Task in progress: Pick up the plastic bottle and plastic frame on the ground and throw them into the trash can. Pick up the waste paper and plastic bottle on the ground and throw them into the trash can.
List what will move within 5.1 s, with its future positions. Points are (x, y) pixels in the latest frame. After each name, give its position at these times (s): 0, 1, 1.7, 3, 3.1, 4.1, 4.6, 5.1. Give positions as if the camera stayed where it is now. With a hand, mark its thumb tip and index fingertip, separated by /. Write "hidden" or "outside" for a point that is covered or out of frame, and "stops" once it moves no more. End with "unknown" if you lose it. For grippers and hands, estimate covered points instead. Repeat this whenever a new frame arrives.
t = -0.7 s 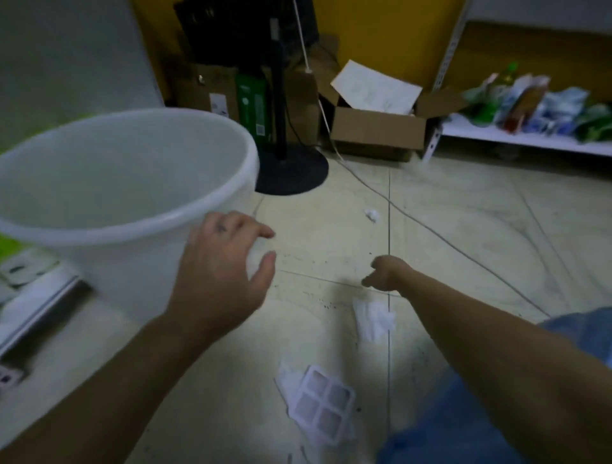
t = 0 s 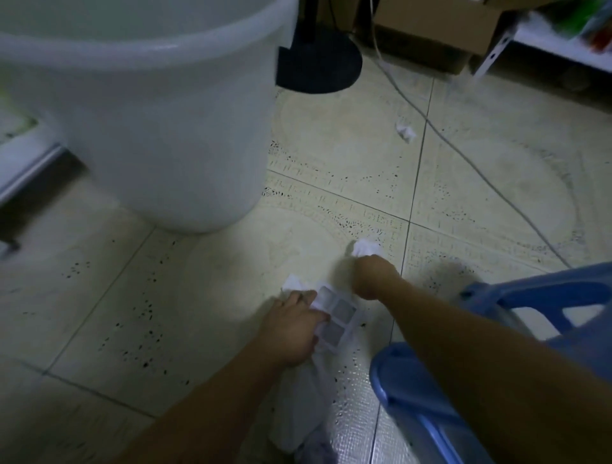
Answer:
white plastic grid frame: (332, 317) (269, 338) (201, 284) hidden hidden hidden hidden hidden
crumpled white tissue: (365, 250) (315, 300) (332, 263) hidden hidden hidden hidden hidden
flat white tissue: (295, 285) (295, 285) (295, 285) (295, 285) (295, 285) (293, 205) outside hidden
torn white tissue: (302, 402) (302, 402) (302, 402) (302, 402) (302, 402) (249, 240) outside hidden
left hand: (319, 333)/(327, 308) (251, 314)/(243, 325) (195, 250)/(189, 262) (231, 279)/(226, 254) (264, 339)/(263, 307) (237, 221)/(238, 219) outside (240, 362)/(245, 318)
right hand: (358, 283)/(358, 280) (307, 322)/(309, 305) (321, 268)/(331, 282) (298, 246)/(310, 204) (299, 302)/(304, 262) (311, 213)/(300, 187) outside (266, 344)/(261, 290)

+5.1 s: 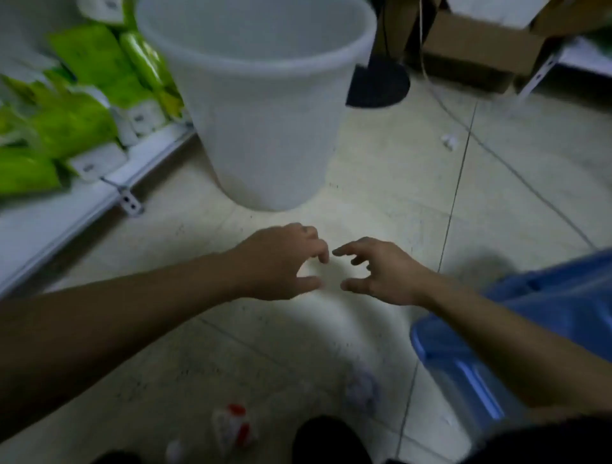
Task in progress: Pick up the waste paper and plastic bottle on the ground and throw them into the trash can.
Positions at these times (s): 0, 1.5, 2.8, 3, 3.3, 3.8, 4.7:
greyish crumpled paper wad: (361, 390) outside hidden hidden hidden hidden hidden
clear plastic bottle with red label: (244, 423) outside (303, 52) (303, 52) hidden hidden hidden
left hand: (326, 282)/(328, 258) outside outside outside (548, 11)/(522, 29) (483, 140)/(466, 142) (460, 154)/(449, 152)
right hand: (338, 284)/(333, 249) (286, 14)/outside outside outside (569, 20)/(568, 40) (513, 134)/(507, 141) (486, 150)/(482, 152)

